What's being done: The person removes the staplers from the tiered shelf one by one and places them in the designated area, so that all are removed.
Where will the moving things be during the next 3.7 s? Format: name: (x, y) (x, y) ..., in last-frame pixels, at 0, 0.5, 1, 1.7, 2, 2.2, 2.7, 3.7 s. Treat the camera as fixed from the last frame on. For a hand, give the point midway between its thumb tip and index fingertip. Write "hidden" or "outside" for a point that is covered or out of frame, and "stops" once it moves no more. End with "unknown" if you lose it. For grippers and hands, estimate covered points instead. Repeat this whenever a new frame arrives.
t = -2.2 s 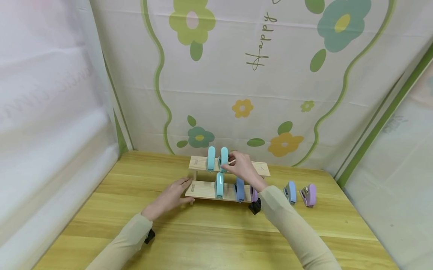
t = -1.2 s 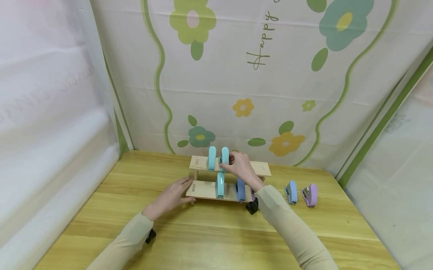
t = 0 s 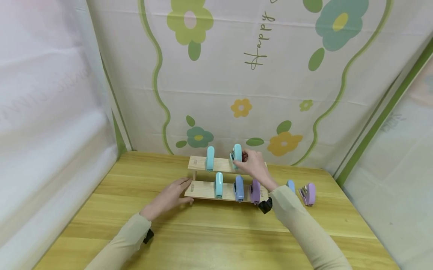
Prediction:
turquoise mini stapler: (237, 154) (249, 156) (263, 157) (285, 162) (293, 164) (299, 166) (312, 172) (326, 181)
right hand: (236, 161) (248, 162) (264, 162) (286, 167) (295, 169) (300, 171) (314, 177) (329, 187)

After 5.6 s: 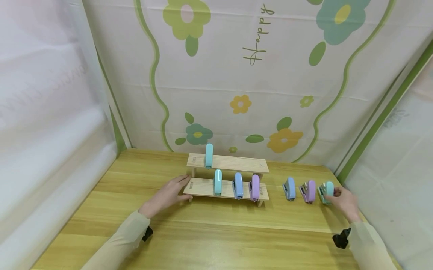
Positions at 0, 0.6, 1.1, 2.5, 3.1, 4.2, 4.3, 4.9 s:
right hand: (333, 196) (331, 197) (331, 197) (332, 196) (338, 190) (306, 171) (305, 171) (288, 171)

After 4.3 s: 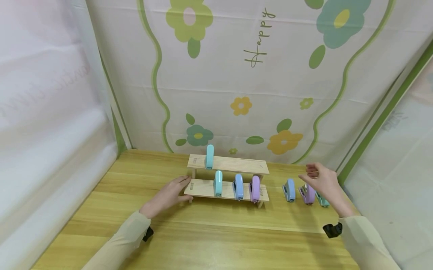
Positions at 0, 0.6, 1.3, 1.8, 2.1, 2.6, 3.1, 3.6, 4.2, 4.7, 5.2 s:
right hand: (305, 172) (288, 172) (267, 171) (251, 169) (241, 169) (228, 167) (221, 165) (214, 162) (209, 160) stops

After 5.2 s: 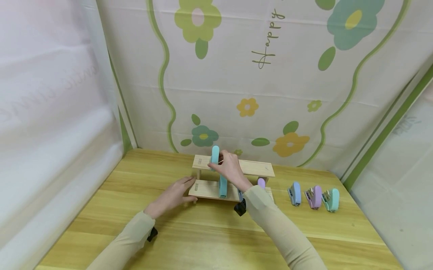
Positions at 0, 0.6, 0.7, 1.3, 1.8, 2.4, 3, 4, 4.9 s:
turquoise mini stapler: (215, 157) (216, 157) (216, 156) (223, 154) (236, 154) (253, 155) (267, 159) (291, 164) (314, 172)
right hand: (212, 162) (213, 163) (214, 162) (221, 160) (233, 160) (251, 161) (266, 163) (292, 168) (316, 177)

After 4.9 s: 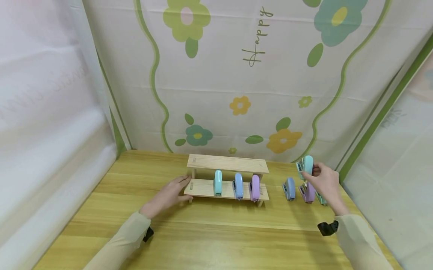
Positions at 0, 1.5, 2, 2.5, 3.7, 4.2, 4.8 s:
turquoise mini stapler: (306, 167) (334, 178) (339, 180) (343, 182) (342, 189) (342, 192) (341, 194)
right hand: (308, 172) (339, 184) (344, 186) (348, 187) (349, 194) (349, 196) (348, 198)

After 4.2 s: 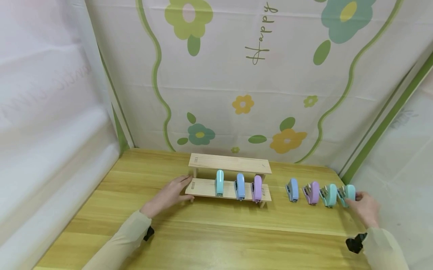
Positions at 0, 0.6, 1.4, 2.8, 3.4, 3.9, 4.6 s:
right hand: (355, 199) (353, 201) (352, 201) (355, 199) (355, 191) (339, 185) (312, 187)

